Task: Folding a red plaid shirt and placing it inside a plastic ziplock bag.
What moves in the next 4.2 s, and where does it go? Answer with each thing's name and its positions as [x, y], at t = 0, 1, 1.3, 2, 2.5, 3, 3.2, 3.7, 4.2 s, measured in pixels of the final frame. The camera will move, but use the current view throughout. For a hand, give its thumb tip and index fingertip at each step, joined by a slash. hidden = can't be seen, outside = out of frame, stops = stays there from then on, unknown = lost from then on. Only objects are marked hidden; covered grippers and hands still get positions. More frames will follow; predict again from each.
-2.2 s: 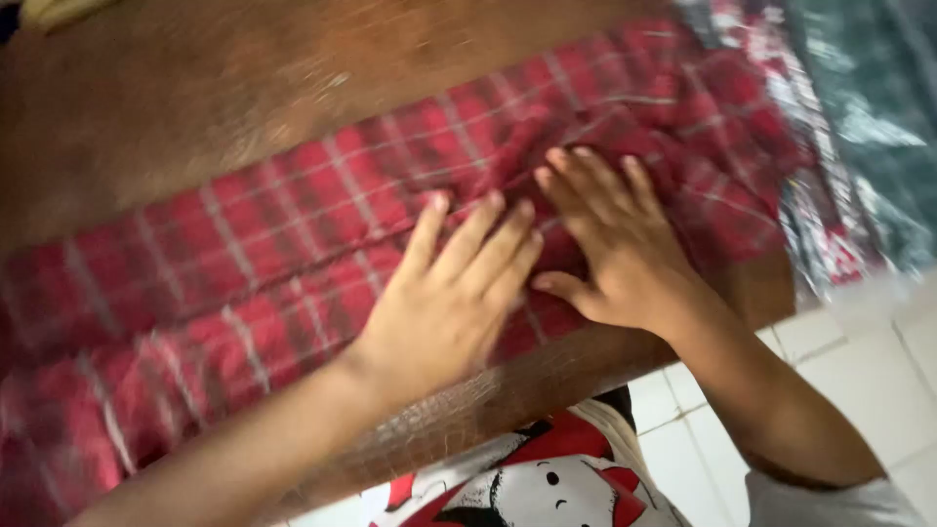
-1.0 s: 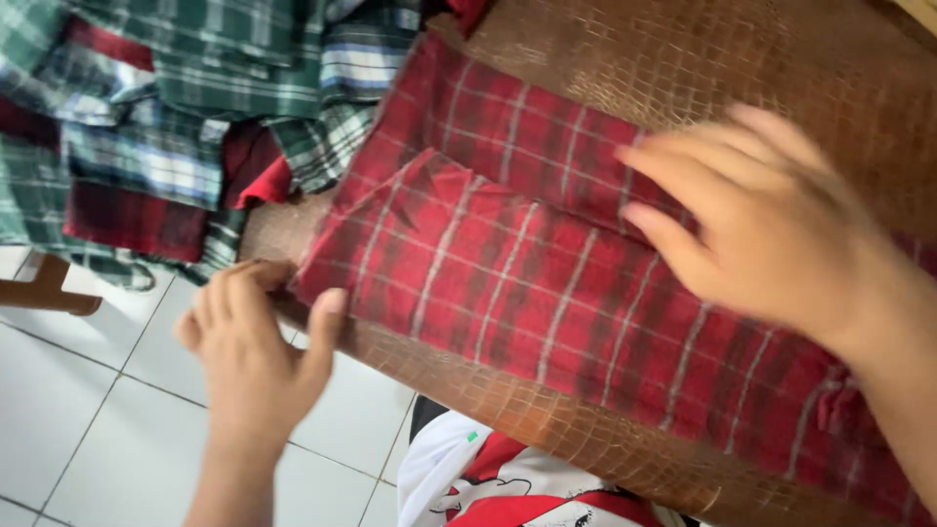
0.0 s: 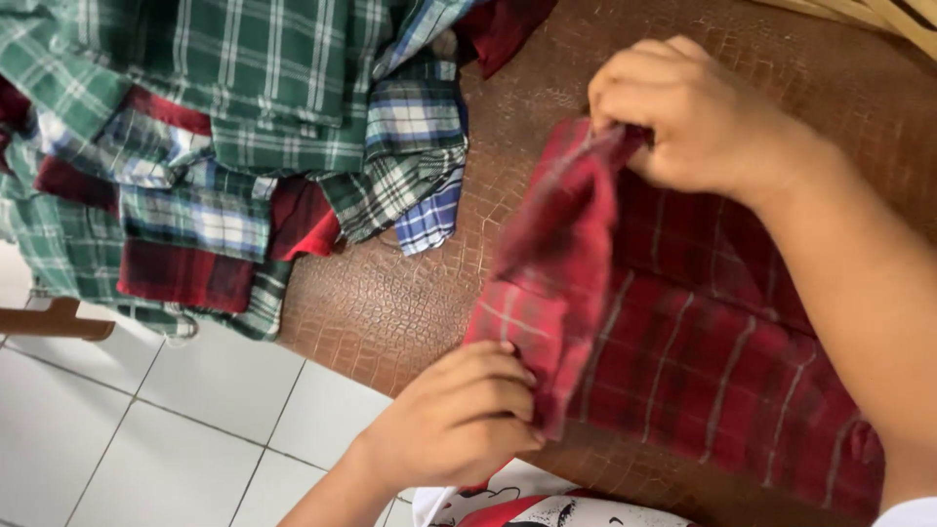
red plaid shirt: [674, 307] [709, 318] [705, 327] [701, 311] [701, 334] [713, 346] [720, 356] [726, 359] [801, 406]
left hand: [535, 436]/[539, 429] [608, 364]/[577, 272] [604, 374]/[573, 272] [579, 435]/[583, 341] [510, 390]/[462, 347] [491, 390]/[492, 347] [500, 385]/[495, 329] [536, 374]/[512, 301] [554, 453]/[546, 386]
right hand: [621, 143]/[613, 134] [550, 121]/[555, 118] [541, 112]/[547, 109] [507, 160]/[489, 99] [552, 267]/[485, 255] [513, 293]/[482, 253] [530, 306]/[509, 260] [546, 285]/[500, 267] [705, 285]/[668, 277]

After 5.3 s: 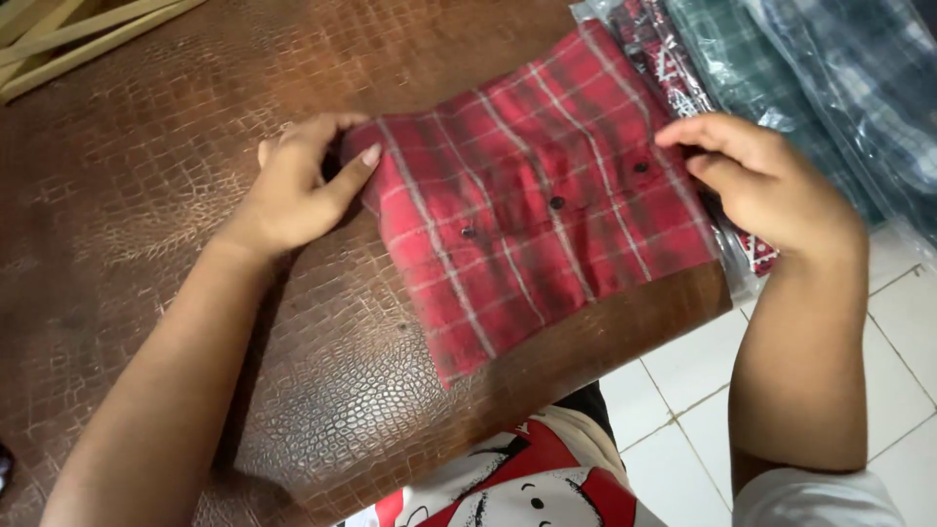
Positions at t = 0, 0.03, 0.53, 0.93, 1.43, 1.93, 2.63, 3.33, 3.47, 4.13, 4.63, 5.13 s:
red plaid shirt: [534, 205] [536, 206] [435, 235] [388, 242] [378, 254] [373, 263] [386, 227] [381, 227] [381, 228] [399, 225] [398, 231] [394, 255]
left hand: [368, 158]/[369, 130] [367, 162]/[371, 142] [285, 385]/[272, 324] [366, 480]/[321, 429] [332, 471]/[287, 430] [311, 416]/[263, 386] [429, 400]/[393, 321] [458, 324]/[449, 255] [463, 327]/[449, 257] [339, 224]/[320, 180] [256, 136]/[246, 109] [201, 169]/[213, 121]
right hand: [693, 153]/[662, 141] [683, 140]/[662, 134] [498, 116]/[492, 89] [378, 107]/[314, 89] [243, 61]/[237, 51] [224, 128]/[236, 111] [412, 368]/[377, 276] [284, 97]/[288, 94] [249, 107]/[270, 96] [321, 34]/[329, 46] [458, 39]/[445, 45] [432, 100]/[425, 60]

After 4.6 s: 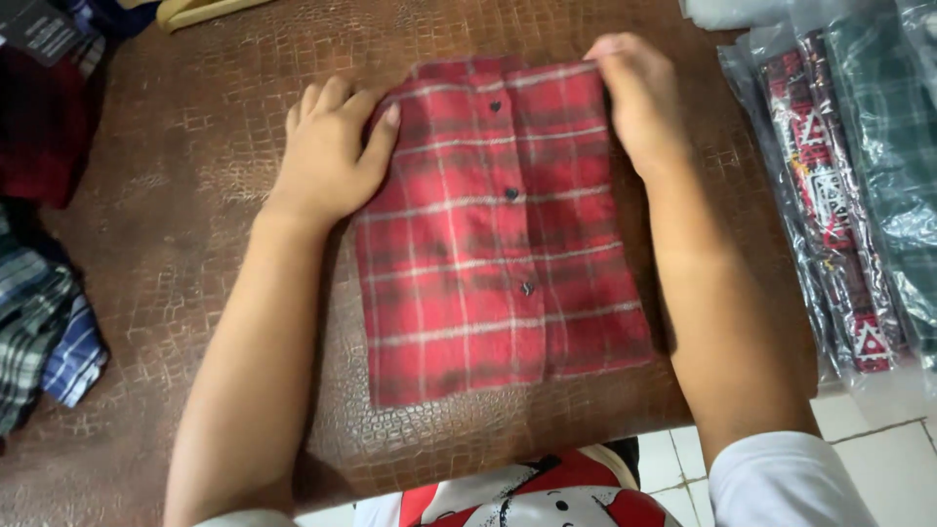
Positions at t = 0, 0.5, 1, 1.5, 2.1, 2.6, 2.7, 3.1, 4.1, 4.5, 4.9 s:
red plaid shirt: [495, 234] [491, 257] [493, 261] [484, 267] [482, 267] [484, 261] [484, 262] [478, 266] [490, 274] stops
left hand: [392, 117]/[385, 90] [340, 138]/[364, 96] [447, 173]/[439, 109] [447, 202]/[490, 160] [504, 217]/[467, 118] [338, 143]/[313, 139] [346, 146]/[331, 137] [368, 131]/[346, 115] [524, 196]/[532, 136] [564, 172]/[563, 120] [449, 114]/[387, 147]
right hand: [605, 60]/[586, 65] [561, 115]/[566, 75] [576, 145]/[579, 133] [578, 192]/[575, 129] [574, 192]/[591, 162] [482, 454]/[423, 387] [478, 475]/[408, 401] [517, 403]/[503, 355] [592, 183]/[599, 196] [582, 219]/[634, 235] [599, 241]/[591, 218]

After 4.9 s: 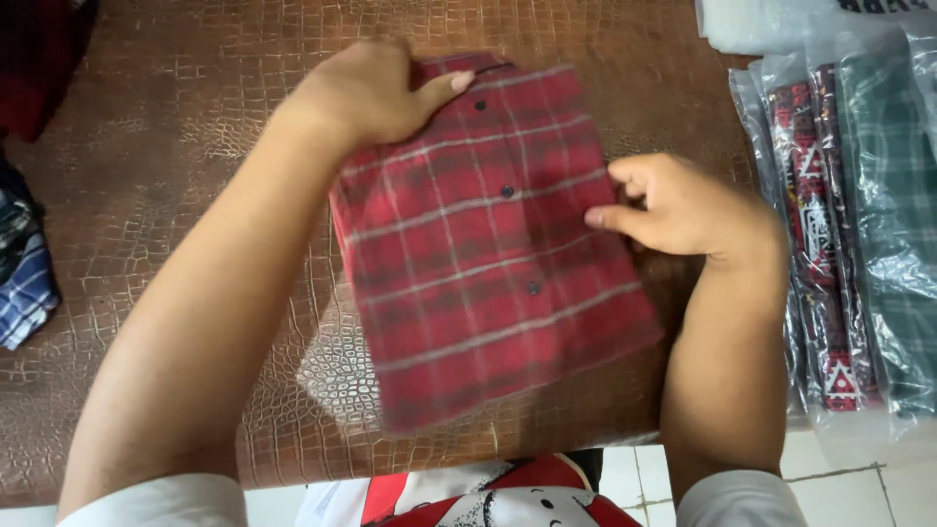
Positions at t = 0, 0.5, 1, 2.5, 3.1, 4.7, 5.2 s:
red plaid shirt: [490, 242] [498, 247] [678, 73] [627, 211] [614, 221] [615, 242] [615, 242]
left hand: [467, 80]/[401, 109] [381, 169]/[408, 132] [489, 41]/[467, 21] [502, 293]/[536, 281] [549, 249]/[552, 175] [548, 252]/[543, 170] [544, 262]/[542, 177]
right hand: [600, 223]/[594, 202] [632, 255]/[619, 227] [880, 97]/[873, 84] [677, 353]/[675, 324] [674, 233]/[721, 182] [610, 101]/[600, 107] unknown

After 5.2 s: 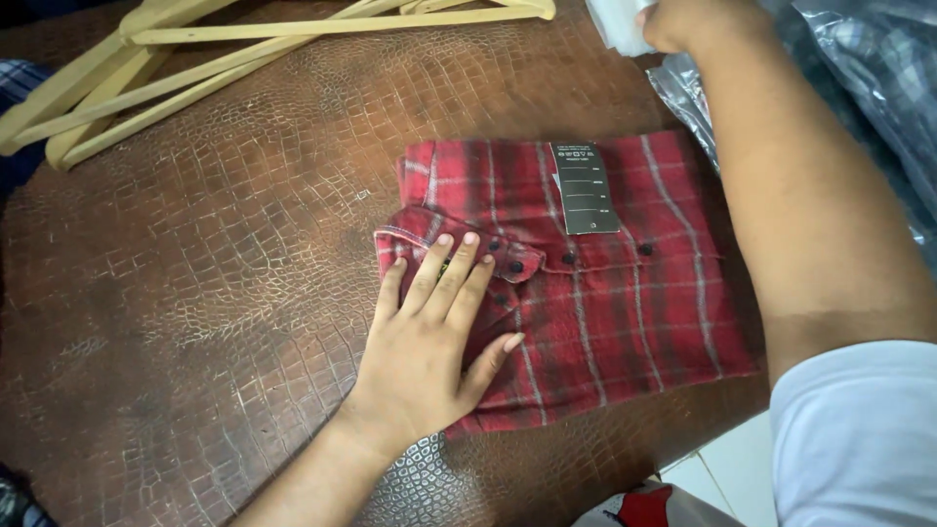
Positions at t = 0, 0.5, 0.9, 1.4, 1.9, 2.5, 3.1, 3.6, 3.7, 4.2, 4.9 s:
clear plastic ziplock bag: [622, 22] [647, 22] [660, 17] hidden hidden [233, 141] [1, 284] [247, 360] [297, 377] [299, 381] [275, 305]
left hand: [514, 341]/[482, 257] [514, 337]/[484, 254] [514, 335]/[484, 252] [517, 337]/[486, 257] [509, 348]/[482, 255] [22, 234]/[77, 201] outside outside [159, 266]/outside [258, 318]/[188, 224] [480, 357]/[434, 319]

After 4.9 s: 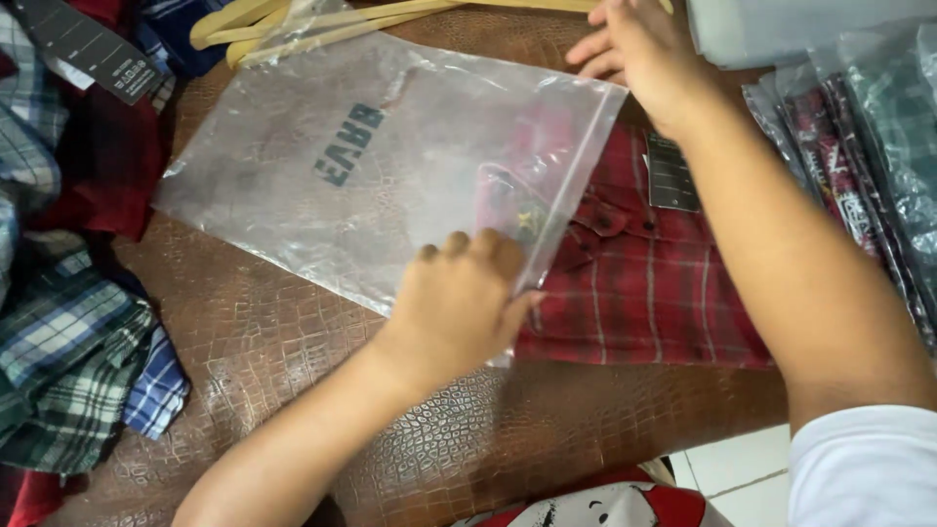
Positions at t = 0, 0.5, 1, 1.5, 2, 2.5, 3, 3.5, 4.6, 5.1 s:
red plaid shirt: [637, 249] [645, 252] [678, 305] [690, 296] [708, 301] [707, 314] [722, 332] [701, 338] [718, 302] [622, 316]
clear plastic ziplock bag: [395, 176] [383, 152] [401, 159] [393, 160] [393, 160] [393, 160] [423, 170] [450, 167] [632, 128] [548, 155]
left hand: [539, 289]/[503, 250] [471, 253]/[470, 233] [464, 278]/[488, 288] [529, 298]/[543, 260] [565, 313]/[586, 289] [595, 313]/[555, 260] [504, 277]/[504, 294] [534, 258]/[529, 241] [595, 347]/[538, 375] [549, 254]/[572, 228]
right hand: [603, 16]/[595, 38] [614, 200]/[635, 146] [693, 238]/[697, 233] [642, 192]/[635, 152] [682, 204]/[680, 167] [618, 334]/[646, 306] [731, 360]/[773, 351] [705, 375]/[733, 361] [727, 243]/[704, 242] [592, 247]/[614, 262]

